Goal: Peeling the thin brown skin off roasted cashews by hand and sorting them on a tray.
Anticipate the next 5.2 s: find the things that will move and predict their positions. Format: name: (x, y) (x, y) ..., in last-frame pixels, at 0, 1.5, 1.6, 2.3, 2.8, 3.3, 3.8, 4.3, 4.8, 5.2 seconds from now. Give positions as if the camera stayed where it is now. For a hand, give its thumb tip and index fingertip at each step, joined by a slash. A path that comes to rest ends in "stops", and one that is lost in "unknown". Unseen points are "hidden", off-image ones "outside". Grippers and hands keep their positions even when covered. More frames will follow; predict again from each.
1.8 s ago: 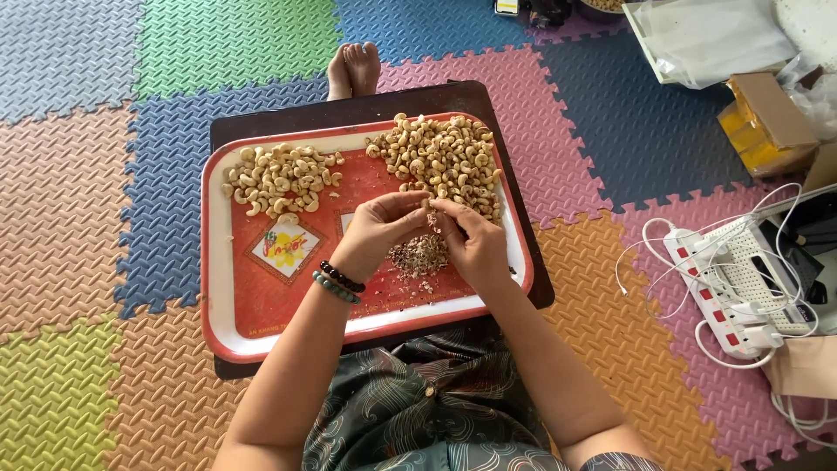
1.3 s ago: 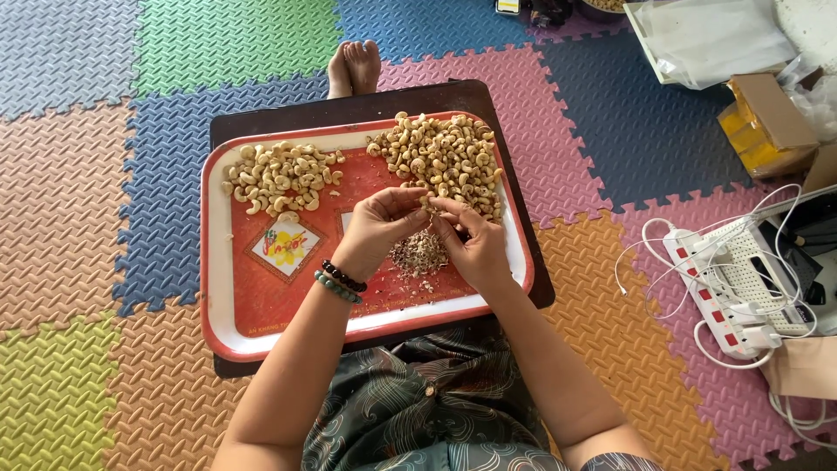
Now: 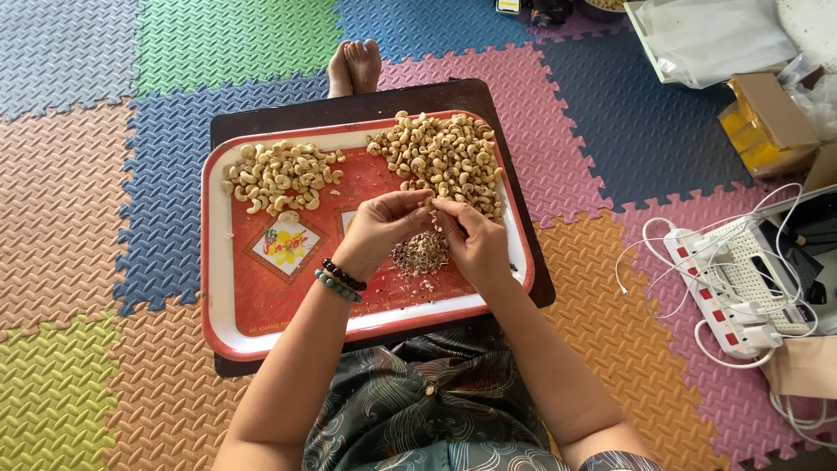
cashew: (429, 203) (428, 204) (428, 203) (405, 191) hidden hidden hidden hidden hidden hidden
cashew: hidden hidden hidden hidden hidden (408, 189) (428, 201) stops
left hand: (424, 211)/(424, 192) (424, 211)/(424, 194) (422, 209)/(423, 195) (405, 189)/(415, 198) (372, 169)/(374, 159) (408, 191)/(409, 186) (416, 203)/(420, 190) stops

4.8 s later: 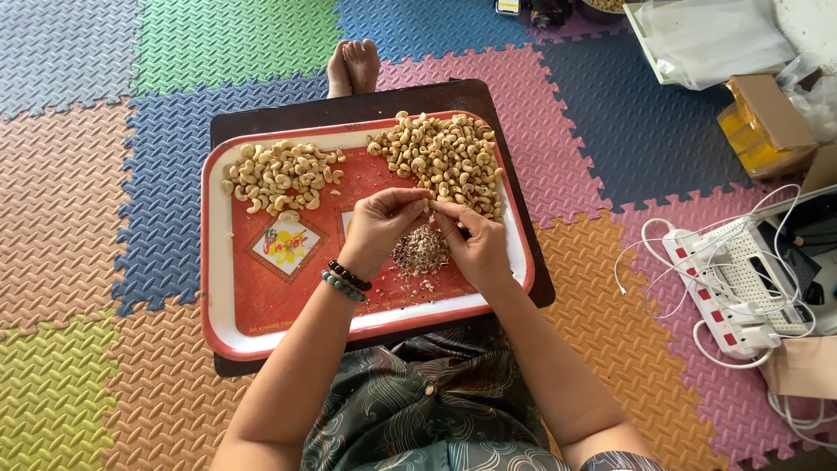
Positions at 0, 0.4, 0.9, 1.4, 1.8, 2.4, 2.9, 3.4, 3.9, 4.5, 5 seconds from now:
left hand: (419, 203)/(422, 191) (420, 205)/(422, 192) (420, 200)/(421, 192) (425, 206)/(426, 199) (429, 211)/(423, 193) (425, 210)/(425, 197) (424, 209)/(426, 196) (424, 208)/(426, 194) (418, 200)/(424, 195) (297, 162)/(296, 167) (417, 198)/(420, 188)

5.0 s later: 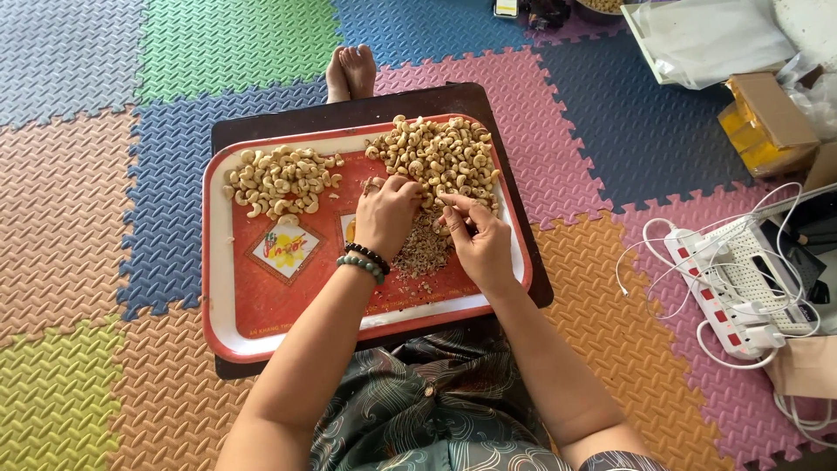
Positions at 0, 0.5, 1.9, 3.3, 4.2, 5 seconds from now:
cashew: hidden (417, 190) (429, 207) stops
left hand: (416, 199)/(419, 190) (417, 203)/(411, 179) (425, 215)/(424, 203) (426, 220)/(421, 207) (429, 220)/(423, 205) (418, 211)/(423, 197)

